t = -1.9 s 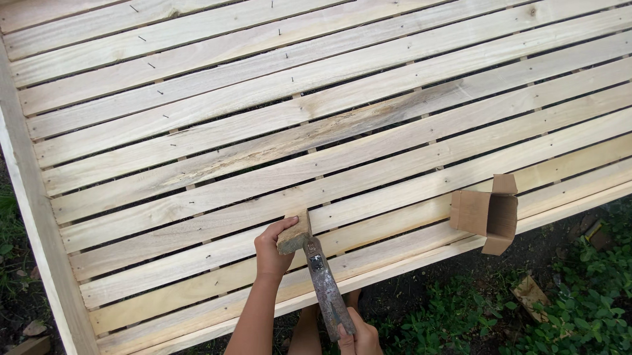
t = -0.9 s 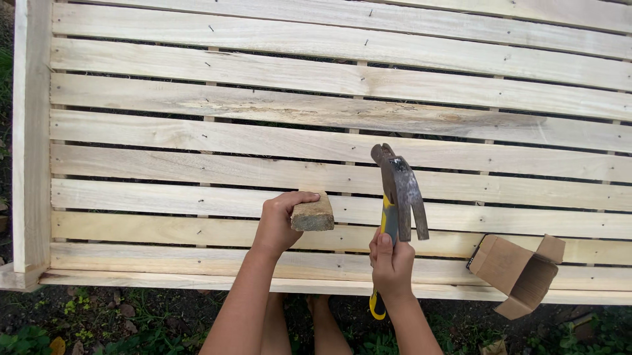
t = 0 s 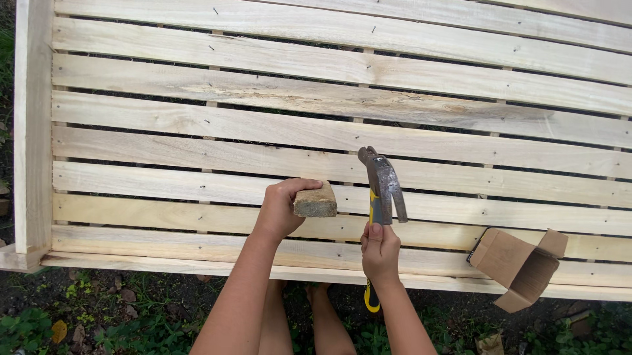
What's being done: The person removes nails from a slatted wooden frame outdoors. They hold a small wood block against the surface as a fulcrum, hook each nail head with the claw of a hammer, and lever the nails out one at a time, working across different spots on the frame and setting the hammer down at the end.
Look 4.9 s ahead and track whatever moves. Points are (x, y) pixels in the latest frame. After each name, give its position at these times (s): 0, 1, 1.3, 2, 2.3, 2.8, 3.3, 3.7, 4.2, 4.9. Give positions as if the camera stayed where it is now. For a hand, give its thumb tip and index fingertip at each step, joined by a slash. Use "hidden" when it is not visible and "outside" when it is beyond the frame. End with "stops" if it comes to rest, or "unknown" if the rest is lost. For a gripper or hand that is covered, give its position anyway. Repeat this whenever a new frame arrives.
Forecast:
claw hammer with yellow, gray and black handle: (379, 210) (383, 237) (379, 242) (378, 237) (343, 283) (325, 245) (392, 214) (372, 178) (374, 175) (386, 186)
wedge-shaped wood block: (315, 199) (317, 208) (291, 214) (284, 152) (299, 167) (308, 167) (310, 168) (313, 169) (316, 165) (268, 169)
left hand: (312, 206)/(322, 185) (324, 212)/(319, 202) (301, 205)/(297, 205) (298, 154)/(292, 144) (313, 156)/(309, 155) (315, 152)/(314, 154) (318, 165)/(315, 161) (322, 168)/(317, 162) (321, 165)/(318, 158) (283, 161)/(275, 158)
right hand: (373, 213)/(364, 232) (386, 238)/(372, 260) (378, 241)/(370, 264) (375, 236)/(369, 263) (351, 297)/(350, 294) (332, 269)/(333, 277) (391, 225)/(377, 244) (366, 174)/(368, 193) (366, 172)/(370, 195) (383, 178)/(370, 201)

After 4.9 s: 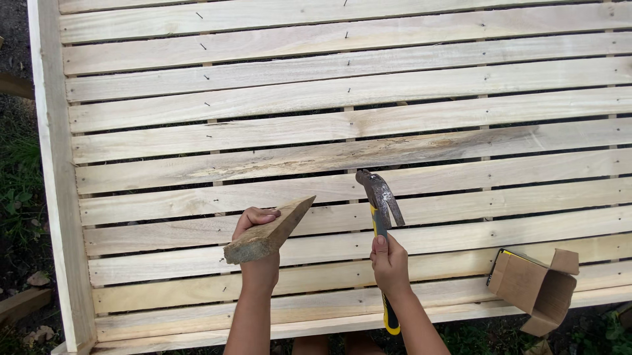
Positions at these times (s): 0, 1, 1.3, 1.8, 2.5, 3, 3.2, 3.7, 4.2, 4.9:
claw hammer with yellow, gray and black handle: (381, 226) (373, 245) (314, 275) (313, 275) (405, 218) (374, 175) (405, 181) (374, 194) (392, 221) (348, 228)
wedge-shaped wood block: (269, 233) (296, 199) (299, 197) (304, 195) (307, 195) (305, 192) (305, 194) (305, 191) (290, 158) (287, 179)
left hand: (281, 222)/(272, 222) (305, 195)/(304, 190) (304, 184)/(303, 187) (313, 182)/(307, 184) (315, 192)/(310, 186) (315, 189)/(310, 183) (315, 191)/(309, 187) (314, 189)/(310, 183) (301, 150)/(294, 148) (301, 177)/(289, 175)
right hand: (376, 220)/(370, 242) (370, 246)/(361, 273) (314, 293)/(326, 291) (323, 292)/(327, 294) (405, 225)/(393, 245) (371, 170)/(368, 192) (395, 183)/(381, 196) (369, 190)/(371, 213) (394, 225)/(382, 246) (360, 252)/(353, 271)

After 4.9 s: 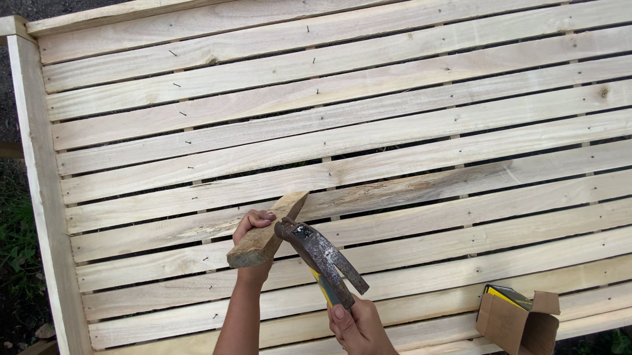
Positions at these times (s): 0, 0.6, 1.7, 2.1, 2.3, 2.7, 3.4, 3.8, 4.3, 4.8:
claw hammer with yellow, gray and black handle: (327, 279) (299, 322) (301, 293) (298, 289) (294, 281) (351, 279) (360, 184) (346, 181) (364, 180) (363, 204)
wedge-shaped wood block: (267, 232) (286, 213) (276, 215) (274, 216) (277, 214) (277, 217) (283, 212) (285, 210) (289, 209) (292, 209)
left hand: (280, 229)/(268, 227) (293, 208)/(286, 206) (277, 201)/(277, 202) (277, 203)/(276, 205) (280, 202)/(278, 205) (286, 210)/(281, 208) (290, 206)/(285, 204) (290, 203)/(285, 201) (295, 203)/(287, 202) (296, 202)/(290, 201)
right hand: (337, 305)/(334, 322) (316, 338)/(321, 331) (310, 312)/(314, 313) (308, 308)/(313, 318) (307, 301)/(315, 312) (350, 298)/(338, 303) (357, 195)/(351, 213) (346, 184)/(343, 205) (364, 189)/(358, 210) (356, 210)/(358, 227)

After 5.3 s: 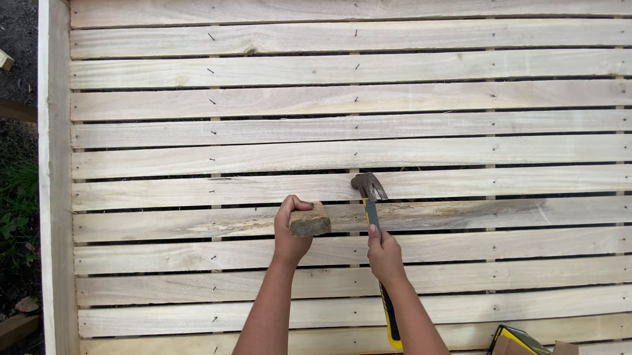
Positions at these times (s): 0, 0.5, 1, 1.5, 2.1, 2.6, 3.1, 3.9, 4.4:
claw hammer with yellow, gray and black handle: (373, 223) (385, 250) (372, 254) (361, 243) (293, 251) (307, 219) (298, 224) (304, 225) (376, 223)
wedge-shaped wood block: (310, 219) (289, 239) (281, 165) (258, 150) (296, 160) (306, 158) stops
left hand: (313, 213)/(307, 211) (304, 234)/(293, 234) (296, 161)/(284, 156) (274, 152)/(262, 144) (304, 144)/(299, 149) (308, 138)/(302, 143) (309, 131)/(304, 139) (308, 134)/(303, 140) (312, 146)/(307, 144)
right hand: (371, 221)/(370, 246) (387, 254)/(379, 279) (373, 258)/(362, 280) (362, 257)/(353, 277) (310, 266)/(313, 270) (312, 247)/(315, 261) (304, 243)/(310, 262) (312, 244)/(319, 261) (376, 239)/(366, 250)

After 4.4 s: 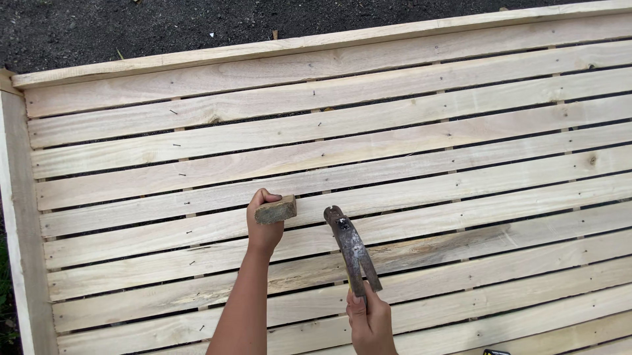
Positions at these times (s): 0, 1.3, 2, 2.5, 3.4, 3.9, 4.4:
claw hammer with yellow, gray and black handle: (354, 268) (355, 242) (376, 264) (383, 296) outside outside outside
wedge-shaped wood block: (276, 209) (285, 202) (245, 209) (143, 220) outside outside outside
left hand: (285, 199)/(279, 199) (288, 195)/(283, 194) (258, 202)/(243, 192) (160, 226)/(134, 213) outside outside outside
right hand: (354, 287)/(348, 295) (347, 246)/(342, 259) (378, 257)/(368, 283) (391, 299)/(375, 325) outside outside outside

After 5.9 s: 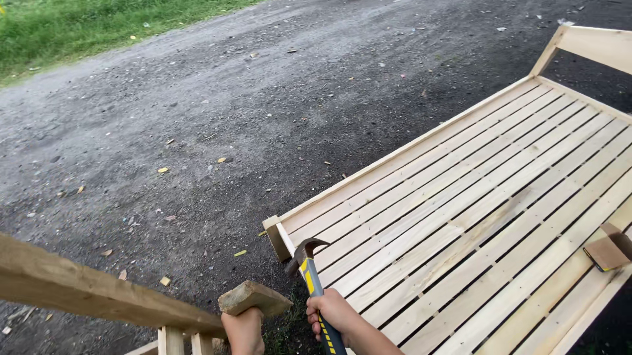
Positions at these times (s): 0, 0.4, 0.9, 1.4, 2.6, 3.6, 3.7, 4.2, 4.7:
claw hammer with yellow, gray and black handle: (315, 290) (312, 262) (319, 227) (292, 188) (346, 171) (321, 179) (329, 184) (354, 201) (351, 205)
wedge-shaped wood block: (254, 299) (270, 242) (293, 204) (281, 171) (353, 131) (412, 152) (414, 157) (416, 187) (427, 202)
left hand: (258, 311)/(254, 288) (267, 254)/(270, 238) (288, 212)/(296, 202) (275, 177)/(284, 167) (354, 130)/(359, 130) (407, 156)/(417, 157) (408, 160)/(418, 162) (410, 190)/(420, 192) (421, 204)/(432, 209)
right hand: (309, 308)/(315, 313) (301, 278)/(306, 284) (307, 236)/(309, 241) (279, 192)/(279, 194) (343, 167)/(342, 167) (325, 174)/(324, 176) (333, 179)/(332, 180) (356, 192)/(353, 192) (350, 189)/(348, 192)

